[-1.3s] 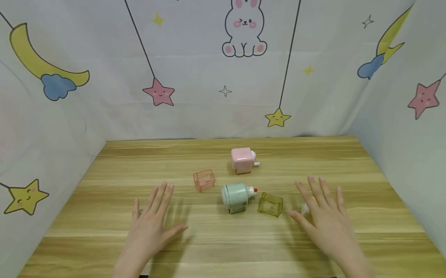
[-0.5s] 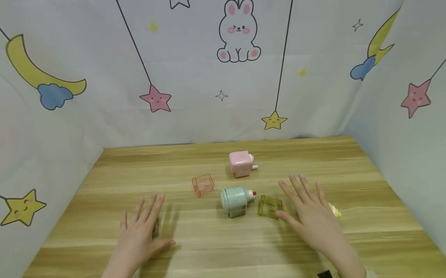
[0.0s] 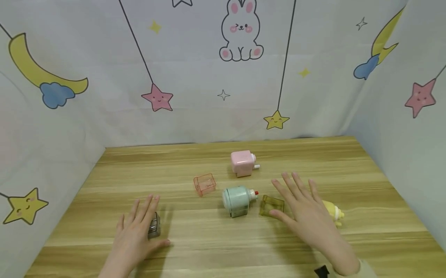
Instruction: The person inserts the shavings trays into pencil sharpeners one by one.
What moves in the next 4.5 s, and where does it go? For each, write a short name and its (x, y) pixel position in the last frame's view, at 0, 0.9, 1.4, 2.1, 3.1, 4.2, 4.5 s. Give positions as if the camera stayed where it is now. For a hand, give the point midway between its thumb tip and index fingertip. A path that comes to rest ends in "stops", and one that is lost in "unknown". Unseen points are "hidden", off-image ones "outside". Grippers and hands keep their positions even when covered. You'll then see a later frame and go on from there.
left hand: (162, 217) (157, 217) (157, 217) (156, 219) (147, 223) stops

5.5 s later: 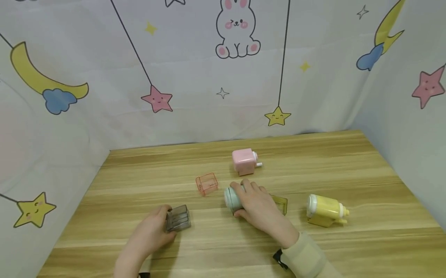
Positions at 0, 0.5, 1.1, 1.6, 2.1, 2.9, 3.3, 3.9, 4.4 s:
gray transparent shavings tray: (178, 219) (189, 216) (195, 213) (200, 210) (202, 208) (208, 205) (211, 204) stops
left hand: (171, 219) (183, 217) (189, 214) (193, 212) (196, 210) (202, 205) (205, 205) stops

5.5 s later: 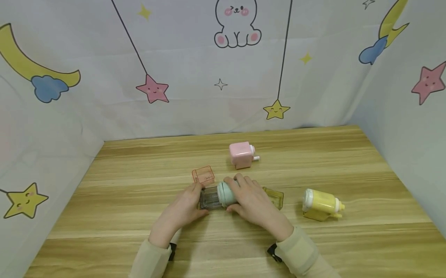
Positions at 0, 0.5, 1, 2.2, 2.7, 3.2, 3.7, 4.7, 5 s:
mint green pencil sharpener: (227, 193) (226, 193) (225, 194) (218, 197) (215, 199) (212, 198) stops
left hand: (204, 200) (208, 199) (211, 199) (213, 202) (214, 199) stops
right hand: (221, 194) (221, 194) (220, 195) (215, 197) (212, 198) (209, 197) stops

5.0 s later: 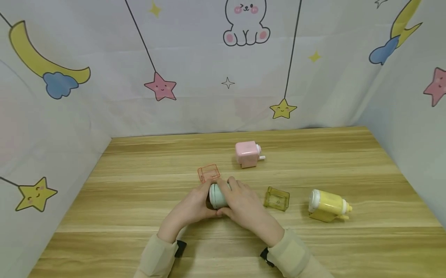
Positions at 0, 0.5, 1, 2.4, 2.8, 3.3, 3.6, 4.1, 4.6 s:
mint green pencil sharpener: (219, 195) (219, 195) (220, 195) (236, 199) stops
left hand: (217, 196) (217, 196) (216, 195) (229, 190) (234, 190) (241, 190) (246, 190) (256, 190) (267, 189)
right hand: (213, 196) (212, 193) (212, 192) (229, 187) (242, 188) (265, 189) (276, 191) (295, 191) (301, 192)

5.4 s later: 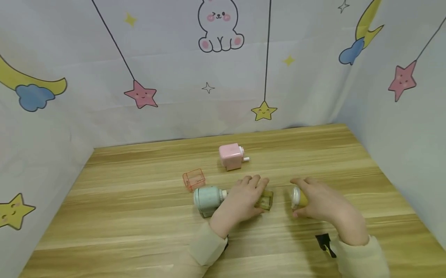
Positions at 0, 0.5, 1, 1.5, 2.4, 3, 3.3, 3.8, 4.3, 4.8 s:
yellow pencil sharpener: (302, 199) (302, 199) (302, 198) (300, 197) (296, 196) (294, 195) (292, 196) (289, 198) (287, 198) (284, 198)
left hand: (262, 194) (260, 193) (258, 194) (257, 198) (260, 201) (261, 201) (262, 203) stops
right hand: (286, 195) (286, 198) (290, 200) (290, 202) (287, 201) (285, 202) (283, 202) (281, 202) (278, 203) (276, 203)

